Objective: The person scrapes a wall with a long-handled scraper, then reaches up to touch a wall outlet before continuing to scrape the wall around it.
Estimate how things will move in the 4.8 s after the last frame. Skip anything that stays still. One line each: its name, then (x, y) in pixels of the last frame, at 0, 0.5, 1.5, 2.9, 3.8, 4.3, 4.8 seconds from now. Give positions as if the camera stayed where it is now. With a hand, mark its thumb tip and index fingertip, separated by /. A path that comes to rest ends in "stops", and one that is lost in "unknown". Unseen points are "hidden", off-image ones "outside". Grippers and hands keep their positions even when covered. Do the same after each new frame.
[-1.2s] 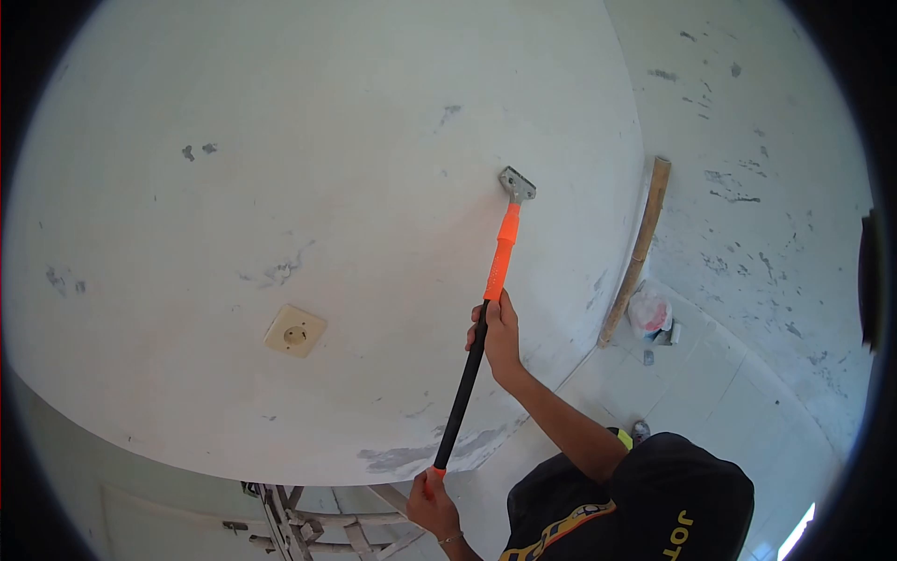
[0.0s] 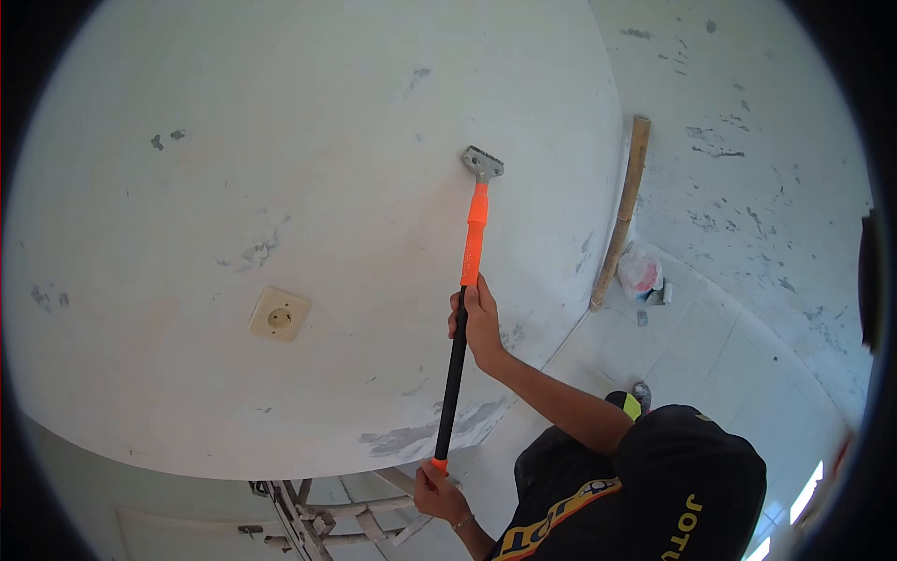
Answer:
orange and black long-handled scraper: (461, 323) (476, 320) (488, 302) (516, 242) (572, 145) (590, 139) (576, 124)
left hand: (421, 466)/(436, 473) (436, 463)/(447, 468) (460, 451)/(455, 446) (451, 465)/(449, 444) (525, 403)/(521, 389) (527, 373)/(529, 365) (509, 357)/(515, 348)
right hand: (470, 288)/(457, 283) (487, 282)/(475, 274) (500, 259)/(489, 247) (536, 170)/(522, 167) (588, 95)/(579, 94) (600, 81)/(593, 82) (578, 67)/(564, 67)

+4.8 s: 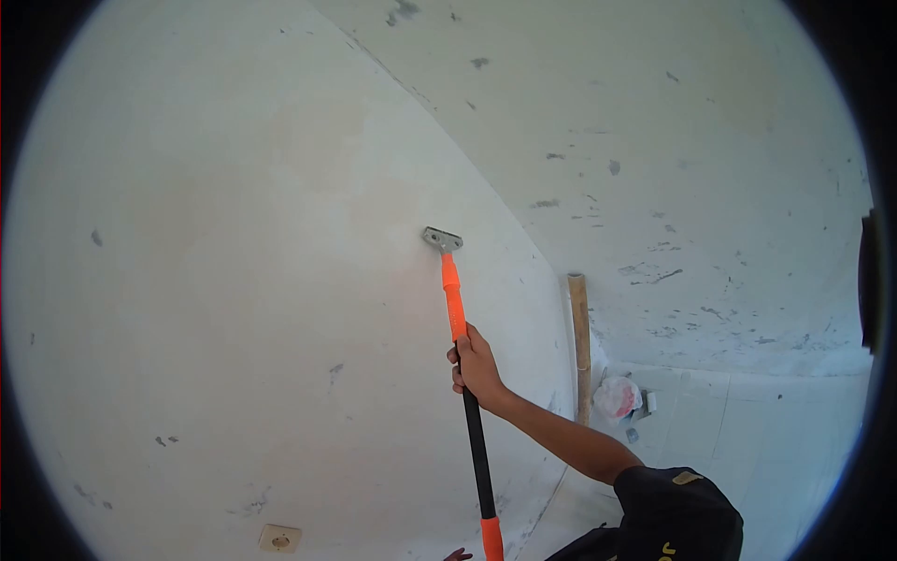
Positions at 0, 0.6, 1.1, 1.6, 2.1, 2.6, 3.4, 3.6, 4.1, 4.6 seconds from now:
orange and black long-handled scraper: (469, 393) (448, 401) (434, 444) (427, 433) (455, 441) (448, 409) (443, 434) (429, 393) (431, 434) (417, 410)
left hand: (454, 560)/(462, 551) (433, 555)/(442, 545) outside/(421, 555) (424, 557)/(436, 548) (459, 546)/(470, 537) (469, 546)/(478, 536) (473, 552)/(484, 541) (470, 553)/(480, 542) (464, 552)/(473, 538) (448, 556)/(457, 542)
right hand: (465, 331)/(453, 333) (440, 353)/(433, 336) (422, 401)/(415, 384) (417, 395)/(406, 387) (437, 394)/(427, 373) (435, 373)/(426, 350) (424, 387)/(415, 364) (414, 357)/(406, 336) (413, 384)/(403, 367) (404, 370)/(393, 355)

